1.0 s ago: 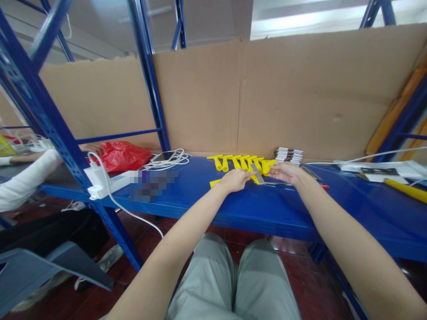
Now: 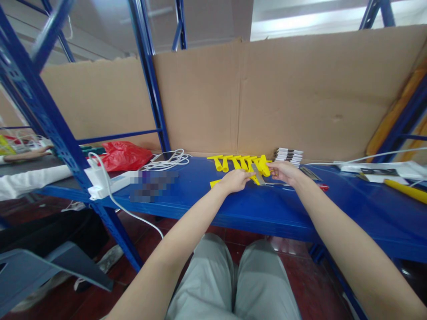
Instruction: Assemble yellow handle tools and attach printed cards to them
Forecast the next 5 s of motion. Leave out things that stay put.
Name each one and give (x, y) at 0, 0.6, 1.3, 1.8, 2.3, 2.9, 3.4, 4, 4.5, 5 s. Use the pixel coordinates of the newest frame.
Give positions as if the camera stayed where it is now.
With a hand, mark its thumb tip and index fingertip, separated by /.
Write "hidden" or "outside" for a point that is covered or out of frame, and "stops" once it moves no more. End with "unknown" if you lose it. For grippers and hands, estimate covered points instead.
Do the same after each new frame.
yellow plastic clamp plate: (263, 165) (262, 168) (256, 174) (256, 174) (257, 173) (261, 177) stops
left hand: (249, 178)/(254, 173) (249, 179)/(254, 167) (249, 179)/(251, 163) (249, 179)/(253, 164) (249, 178)/(254, 171) (253, 180)/(260, 173) (253, 179)/(259, 171) (254, 180)/(260, 172) stops
right hand: (265, 165)/(264, 165) (264, 169)/(266, 168) (259, 172)/(262, 173) (257, 173)/(261, 174) (262, 168)/(263, 169) (259, 168)/(259, 168) (291, 168)/(290, 170) (296, 175)/(290, 175) (292, 176)/(291, 177) unknown

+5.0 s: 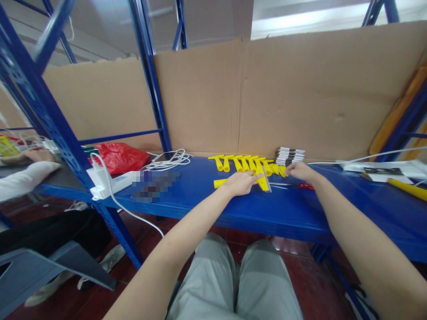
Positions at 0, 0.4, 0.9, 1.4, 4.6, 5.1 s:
yellow plastic clamp plate: (263, 180) (264, 182) (264, 182) (264, 183) (256, 176) (252, 158)
left hand: (256, 181)/(262, 174) (257, 183)/(263, 177) (257, 184)/(264, 178) (257, 184)/(264, 178) (248, 179)/(254, 173) (252, 167)/(251, 168)

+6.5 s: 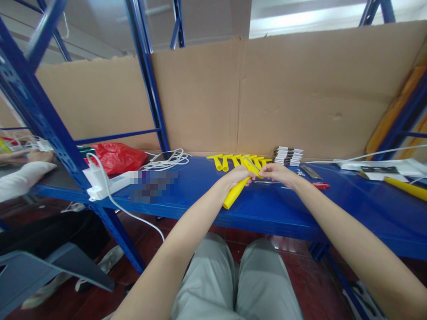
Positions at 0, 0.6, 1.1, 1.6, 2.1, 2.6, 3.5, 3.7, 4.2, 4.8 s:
yellow plastic clamp plate: (250, 165) (250, 165) (251, 163) (241, 161) stops
red-handled screwdriver: (302, 185) (302, 185) (302, 185) (302, 185) (300, 184) (296, 176) (291, 170) stops
left hand: (253, 178)/(255, 177) (253, 176)/(255, 174) (254, 174)/(255, 172) (244, 173)/(245, 171) stops
right hand: (258, 175)/(260, 176) (257, 174)/(257, 172) (257, 169)/(259, 169) (292, 181)/(297, 179) (298, 187)/(302, 184) (293, 182)/(298, 177) (289, 176)/(294, 171) stops

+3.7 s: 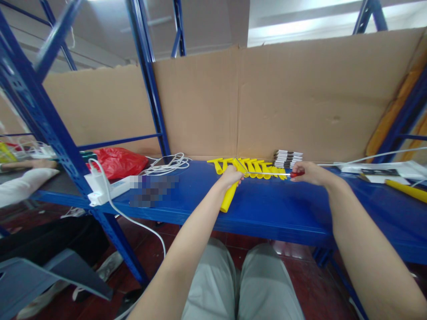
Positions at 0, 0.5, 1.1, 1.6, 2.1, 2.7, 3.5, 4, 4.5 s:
yellow T-shaped scraper handle: (232, 189) (231, 189) (232, 189) (232, 189) (230, 187) (222, 184) stops
yellow plastic clamp plate: (239, 166) (239, 166) (239, 166) (239, 166) (239, 164) (231, 165) (227, 166) stops
red-handled screwdriver: (291, 174) (290, 174) (291, 174) (290, 174) (287, 173) (277, 177) (272, 180) stops
left hand: (242, 177)/(245, 176) (242, 178)/(244, 176) (241, 177)/(244, 176) (242, 177)/(244, 177) (238, 176)/(241, 177) (229, 174)/(234, 175) (227, 178)/(229, 180) stops
right hand: (289, 180)/(294, 174) (289, 180)/(294, 174) (288, 180)/(294, 174) (288, 180)/(294, 174) (285, 178)/(291, 174) (271, 183)/(280, 180) (269, 184)/(274, 181) stops

